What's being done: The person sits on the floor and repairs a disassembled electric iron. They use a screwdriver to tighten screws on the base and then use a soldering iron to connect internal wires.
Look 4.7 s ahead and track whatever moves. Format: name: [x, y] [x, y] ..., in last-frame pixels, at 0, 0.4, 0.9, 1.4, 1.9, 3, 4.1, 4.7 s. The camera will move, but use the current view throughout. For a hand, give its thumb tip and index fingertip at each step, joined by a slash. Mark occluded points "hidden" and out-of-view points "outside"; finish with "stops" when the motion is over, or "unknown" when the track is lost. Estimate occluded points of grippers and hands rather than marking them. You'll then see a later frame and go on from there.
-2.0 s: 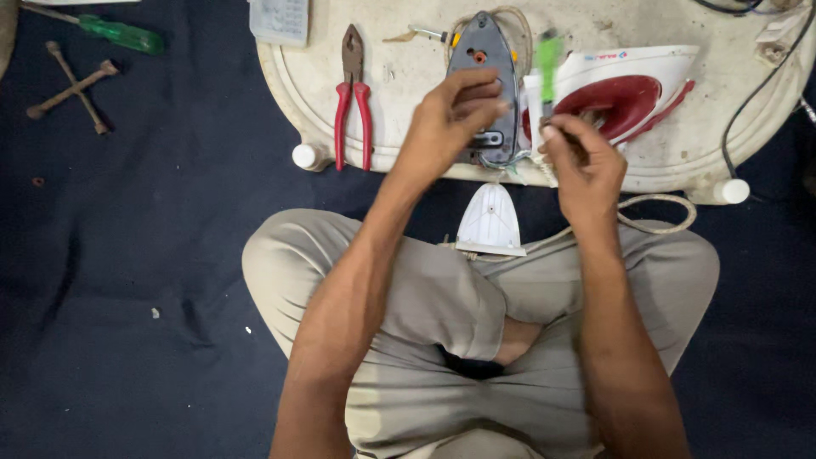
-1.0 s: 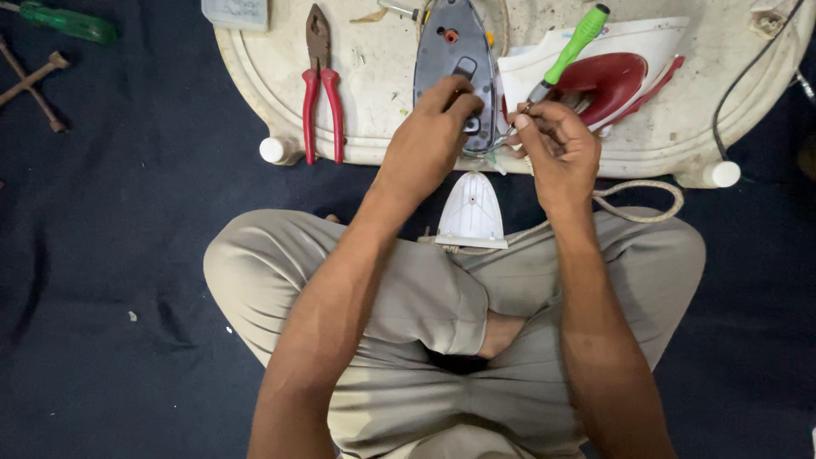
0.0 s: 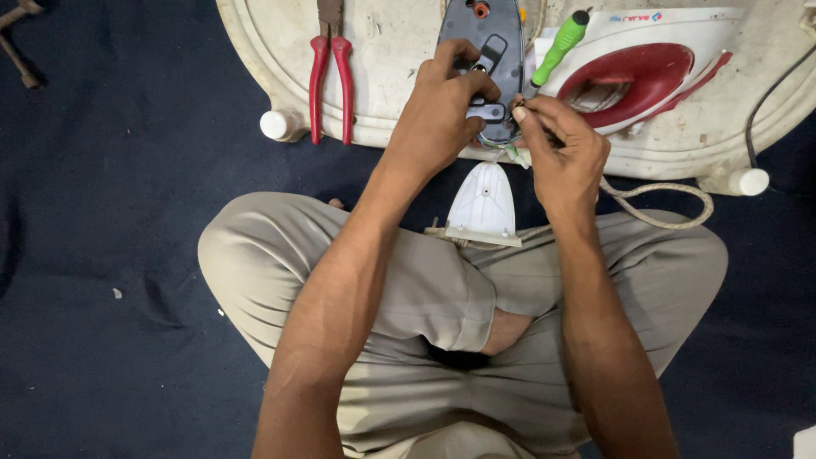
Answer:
light green screwdriver: [547, 69] [541, 70] [545, 60] [545, 57] [544, 57] [532, 87] stops
grey iron base plate: [485, 61] [485, 56] [473, 27] [473, 27] [473, 27] [477, 40] [487, 45] [487, 48]
left hand: [475, 126]/[493, 93] [482, 125]/[493, 88] [566, 72]/[545, 34] [553, 68]/[541, 31] [546, 73]/[540, 30] [522, 115]/[540, 64] [467, 125]/[485, 68] [464, 121]/[467, 61]
right hand: [520, 113]/[523, 99] [517, 111]/[521, 103] [521, 116]/[524, 95] [536, 99]/[536, 71] [528, 108]/[531, 74] [515, 115]/[526, 86] [507, 110]/[518, 99] [508, 113]/[542, 57]

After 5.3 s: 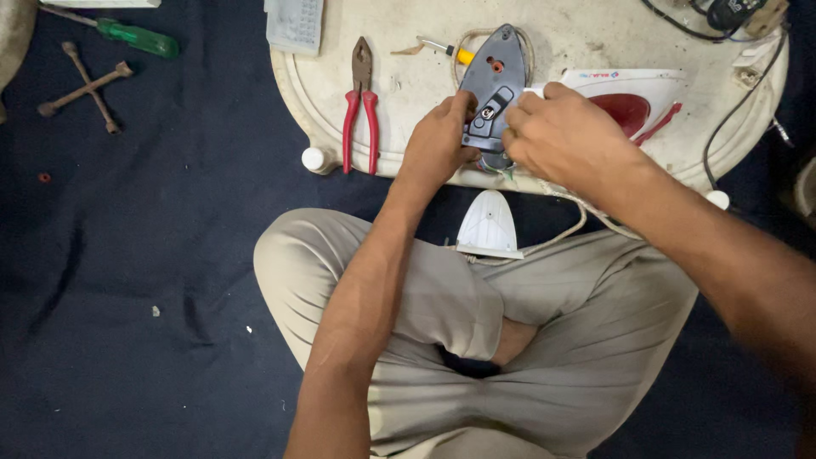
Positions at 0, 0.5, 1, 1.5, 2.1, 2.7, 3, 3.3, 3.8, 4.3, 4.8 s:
light green screwdriver: hidden hidden hidden hidden hidden [509, 144] [507, 158] [494, 146] [459, 131] [431, 109] [424, 109]
left hand: [477, 156]/[473, 105] [473, 160]/[473, 115] [474, 155]/[469, 115] [474, 157]/[469, 115] [469, 154]/[463, 116] [449, 127]/[440, 119] [454, 127]/[442, 130] [458, 114]/[455, 117] [458, 114]/[451, 106] [427, 134]/[411, 128] [402, 103]/[403, 98]
right hand: [526, 156]/[530, 143] [531, 155]/[549, 159] [532, 157]/[543, 156] [525, 159]/[538, 164] [527, 146]/[553, 141] [499, 156]/[508, 157] [489, 170]/[498, 160] [477, 172]/[479, 159] [517, 166]/[531, 145] [502, 173]/[512, 148] [498, 170]/[509, 144]

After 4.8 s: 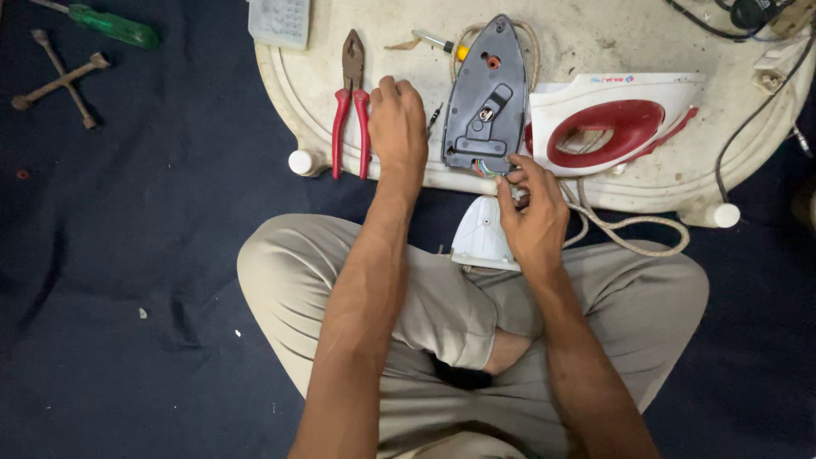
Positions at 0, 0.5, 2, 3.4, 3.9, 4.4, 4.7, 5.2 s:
left hand: [403, 102]/[403, 97] [408, 115]/[398, 100] [491, 133]/[488, 128] [396, 113]/[397, 110] [417, 112]/[408, 110] [416, 117]/[411, 113] stops
right hand: [501, 182]/[514, 155] [503, 185]/[515, 157] [503, 183]/[519, 159] [501, 184]/[518, 158] [501, 182]/[518, 158] [499, 183]/[519, 156] [500, 185]/[522, 158] [506, 181]/[548, 160]

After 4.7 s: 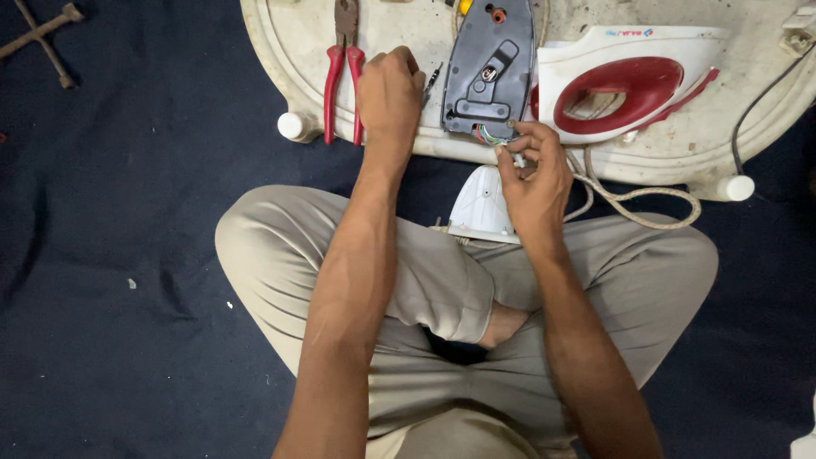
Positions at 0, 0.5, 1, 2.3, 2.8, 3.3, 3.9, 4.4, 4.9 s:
white and red iron body with cord: [624, 83] [624, 83] [618, 84] [615, 81] [615, 75] [608, 72] [615, 71] [620, 71] [622, 74]
left hand: [416, 74]/[409, 70] [410, 75]/[408, 76] [406, 71]/[405, 71] [451, 67]/[455, 61] [471, 145]/[473, 143] [511, 158]/[514, 157] [501, 144]/[504, 148] [420, 88]/[417, 89] [391, 85]/[392, 89]
right hand: [498, 152]/[521, 122] [505, 148]/[550, 124] [529, 136]/[563, 112] [530, 129]/[563, 106] [530, 127]/[561, 104] [532, 120]/[565, 93] [542, 119]/[576, 90] [532, 121]/[567, 95] [531, 122]/[569, 96]

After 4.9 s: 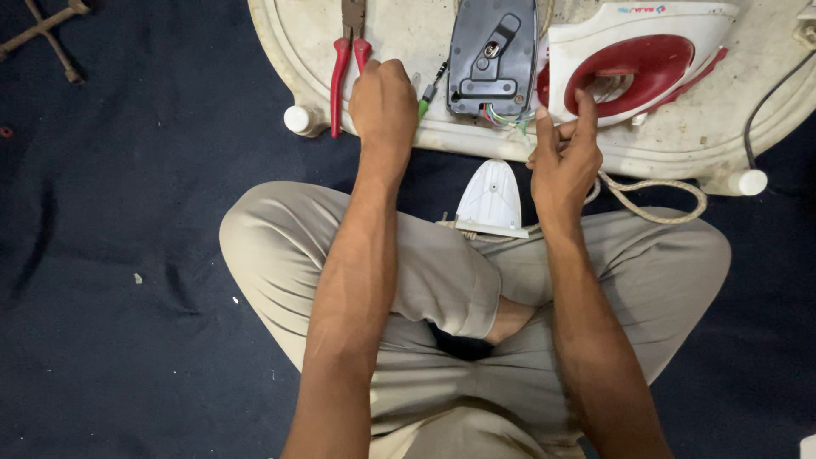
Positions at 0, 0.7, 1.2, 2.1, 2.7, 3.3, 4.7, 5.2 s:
grey iron base plate: [493, 48] [492, 47] [500, 39] [500, 55] [513, 61] [507, 52] [511, 41] [530, 23]
white and red iron body with cord: [632, 64] [630, 61] [631, 59] [612, 37] [652, 36] [620, 47] [606, 33] [627, 38]
left hand: [396, 79]/[397, 82] [501, 125]/[509, 93] [503, 105]/[514, 78] [531, 88]/[553, 46] [552, 73]/[560, 47] [547, 65]/[551, 40] [530, 64]/[541, 37] [525, 74]/[539, 30]
right hand: [539, 114]/[578, 87] [549, 109]/[583, 85] [562, 106]/[593, 79] [598, 97]/[598, 72] [627, 102]/[624, 74] [589, 114]/[622, 83] [562, 89]/[577, 64] [572, 95]/[628, 37]

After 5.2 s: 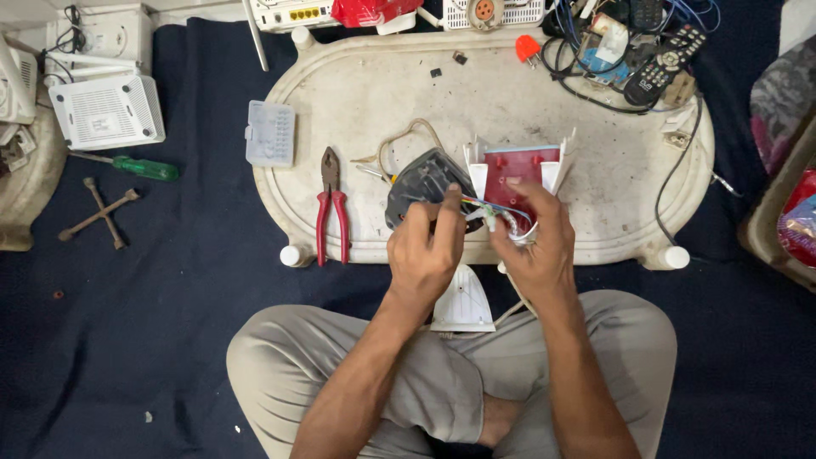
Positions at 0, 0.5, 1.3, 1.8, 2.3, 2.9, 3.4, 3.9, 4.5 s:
grey iron base plate: [430, 189] [408, 180] [381, 137] [356, 96] [497, 137] [488, 145] [507, 160] [502, 165] [508, 168]
white and red iron body with cord: [520, 181] [520, 199] [523, 207] [516, 220] [501, 258] [520, 244] [526, 218] [522, 224] [530, 225]
left hand: [455, 210]/[453, 185] [443, 201]/[455, 178] [442, 163]/[462, 154] [432, 131]/[471, 121] [474, 178]/[496, 150] [479, 199]/[494, 163] [491, 212]/[507, 184] [487, 231]/[502, 193] [495, 227]/[497, 199]
right hand: [496, 220]/[518, 181] [493, 223]/[511, 177] [505, 211]/[520, 157] [498, 205]/[521, 165] [504, 233]/[517, 206] [522, 241]/[531, 221] [515, 247]/[530, 221] [503, 253]/[530, 205] [529, 222]/[539, 209]

